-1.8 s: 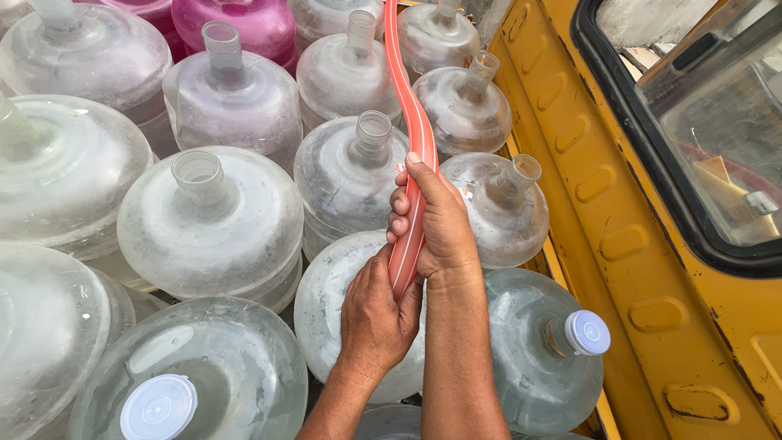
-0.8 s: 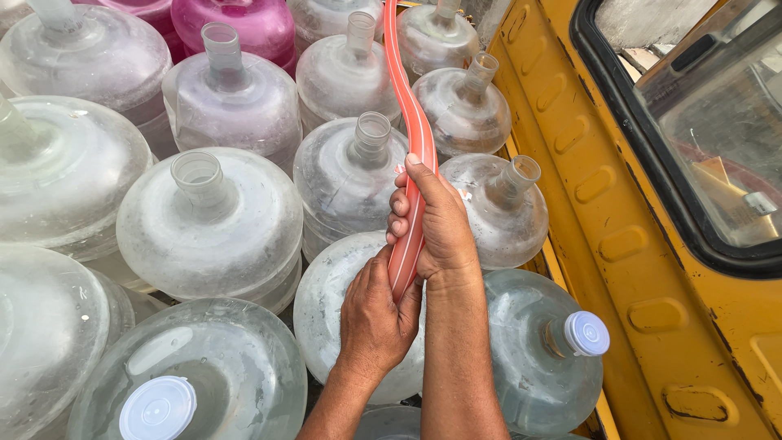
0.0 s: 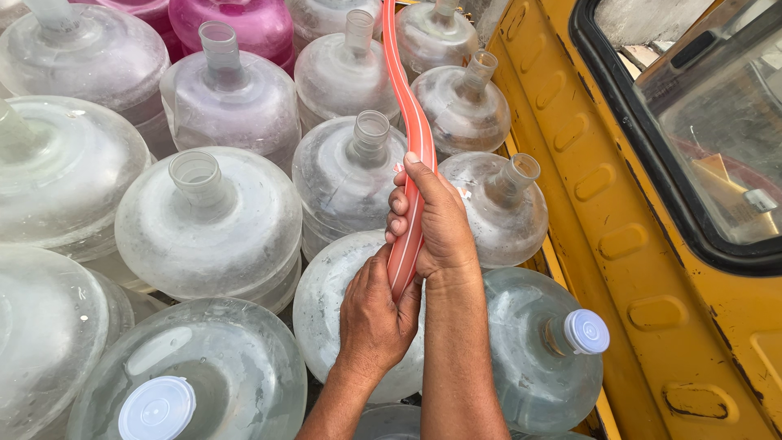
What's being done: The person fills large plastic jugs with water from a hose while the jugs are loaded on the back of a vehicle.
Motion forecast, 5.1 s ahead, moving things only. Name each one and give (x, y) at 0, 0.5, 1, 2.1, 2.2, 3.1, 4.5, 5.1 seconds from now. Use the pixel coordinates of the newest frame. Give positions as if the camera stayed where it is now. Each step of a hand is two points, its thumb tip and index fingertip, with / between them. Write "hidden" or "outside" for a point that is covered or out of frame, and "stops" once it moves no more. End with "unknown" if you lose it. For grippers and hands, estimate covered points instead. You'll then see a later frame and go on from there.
orange hose with white stripes: (419, 131) (418, 131) (419, 131) (419, 131) (418, 131) (418, 131) (433, 128) (449, 128)
left hand: (416, 278)/(390, 243) (417, 278)/(391, 241) (417, 279)/(391, 242) (417, 279)/(390, 242) (416, 280)/(390, 244) (417, 278)/(392, 242) (427, 297)/(415, 272) (431, 278)/(409, 280)
right hand: (413, 156)/(402, 180) (412, 156)/(402, 179) (413, 156)/(403, 179) (413, 156)/(402, 180) (412, 156)/(403, 180) (412, 156)/(402, 178) (431, 154)/(416, 176) (437, 156)/(429, 155)

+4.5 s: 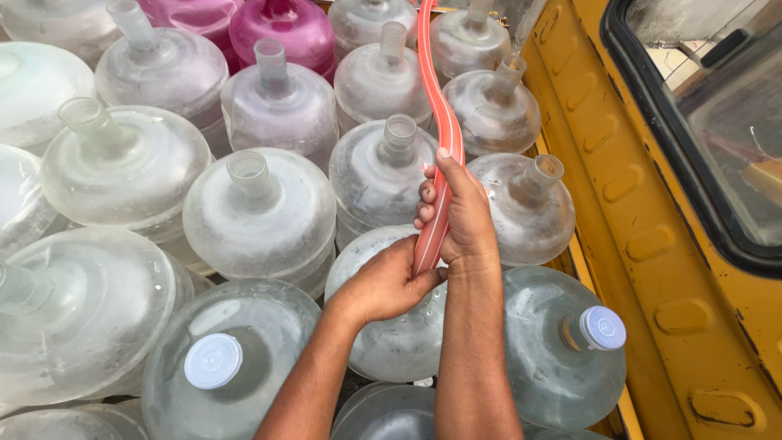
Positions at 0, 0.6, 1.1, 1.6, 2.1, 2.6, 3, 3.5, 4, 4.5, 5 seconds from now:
left hand: (442, 278)/(432, 258) (445, 262)/(426, 264) stops
right hand: (445, 152)/(433, 172) (451, 153)/(445, 153) (439, 154)/(442, 159) (434, 149)/(435, 155) (433, 148)/(430, 155) stops

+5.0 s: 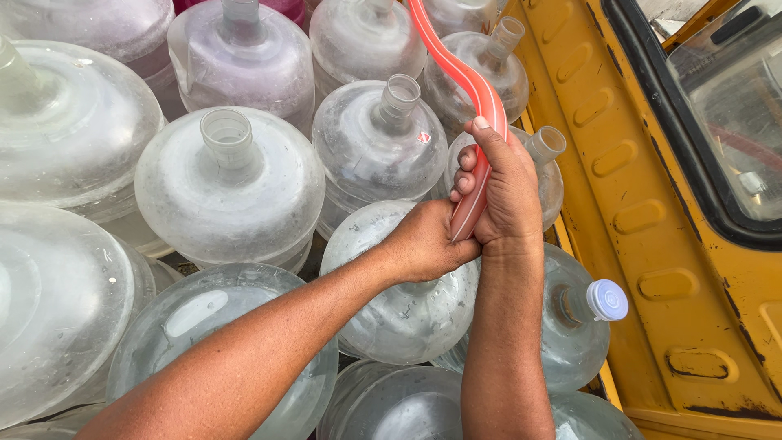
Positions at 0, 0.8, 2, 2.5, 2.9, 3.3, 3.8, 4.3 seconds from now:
right hand: (483, 120)/(471, 125) (483, 120)/(469, 123) (457, 138)/(461, 135) (458, 132)/(462, 133) (455, 136)/(461, 134) (464, 138)/(465, 135) (482, 134)/(474, 124) (476, 134)/(466, 129)

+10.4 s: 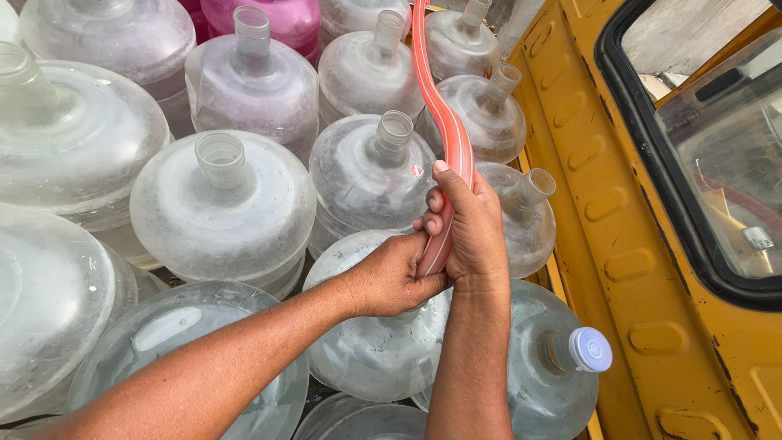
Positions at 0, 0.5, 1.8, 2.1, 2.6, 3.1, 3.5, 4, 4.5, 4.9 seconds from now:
left hand: (448, 284)/(443, 257) (445, 284)/(439, 263) (448, 284)/(444, 259) (448, 284)/(444, 259) (450, 285)/(445, 258) (449, 286)/(444, 261) (451, 275)/(449, 256) (457, 273)/(457, 251) (448, 272)/(451, 248) (448, 268)/(449, 241)

